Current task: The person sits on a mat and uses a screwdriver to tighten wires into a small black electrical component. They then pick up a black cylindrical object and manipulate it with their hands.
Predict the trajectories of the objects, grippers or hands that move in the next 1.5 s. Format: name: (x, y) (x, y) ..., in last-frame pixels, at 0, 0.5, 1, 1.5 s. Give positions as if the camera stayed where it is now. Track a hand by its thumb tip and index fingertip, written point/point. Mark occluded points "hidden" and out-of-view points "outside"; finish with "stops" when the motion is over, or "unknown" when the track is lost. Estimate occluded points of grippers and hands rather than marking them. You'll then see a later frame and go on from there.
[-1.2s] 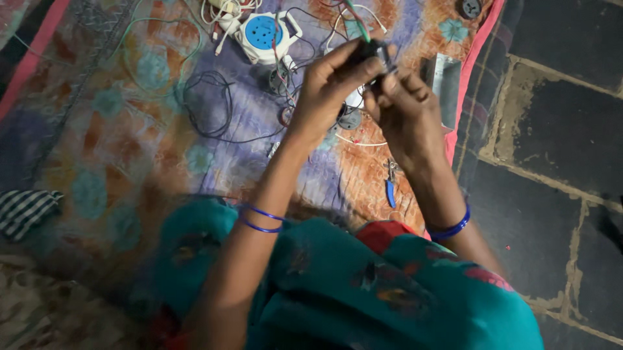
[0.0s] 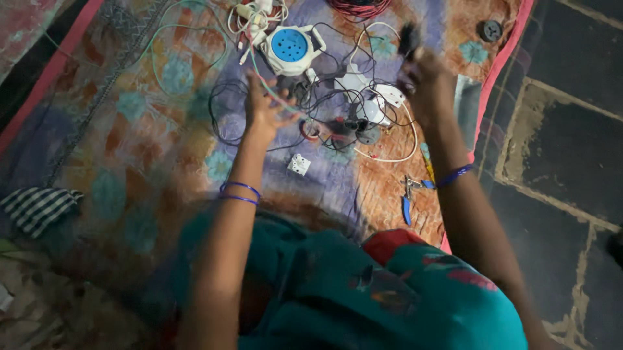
small black electrical component: (409, 41) (374, 126) (377, 76) (374, 119)
red and green twisted wire: (270, 89) (319, 66) (309, 108) (288, 162)
round copper-rimmed bulb holder: (311, 129) (316, 128) (318, 66) (308, 99)
tangled thin black wire: (349, 102) (349, 102) (357, 55) (360, 91)
left hand: (253, 76)/(277, 85) (324, 131)/(286, 113) (306, 75)/(296, 70) (312, 125)/(288, 103)
right hand: (421, 49)/(412, 44) (363, 133)/(381, 112) (363, 88)/(378, 62) (374, 121)/(383, 112)

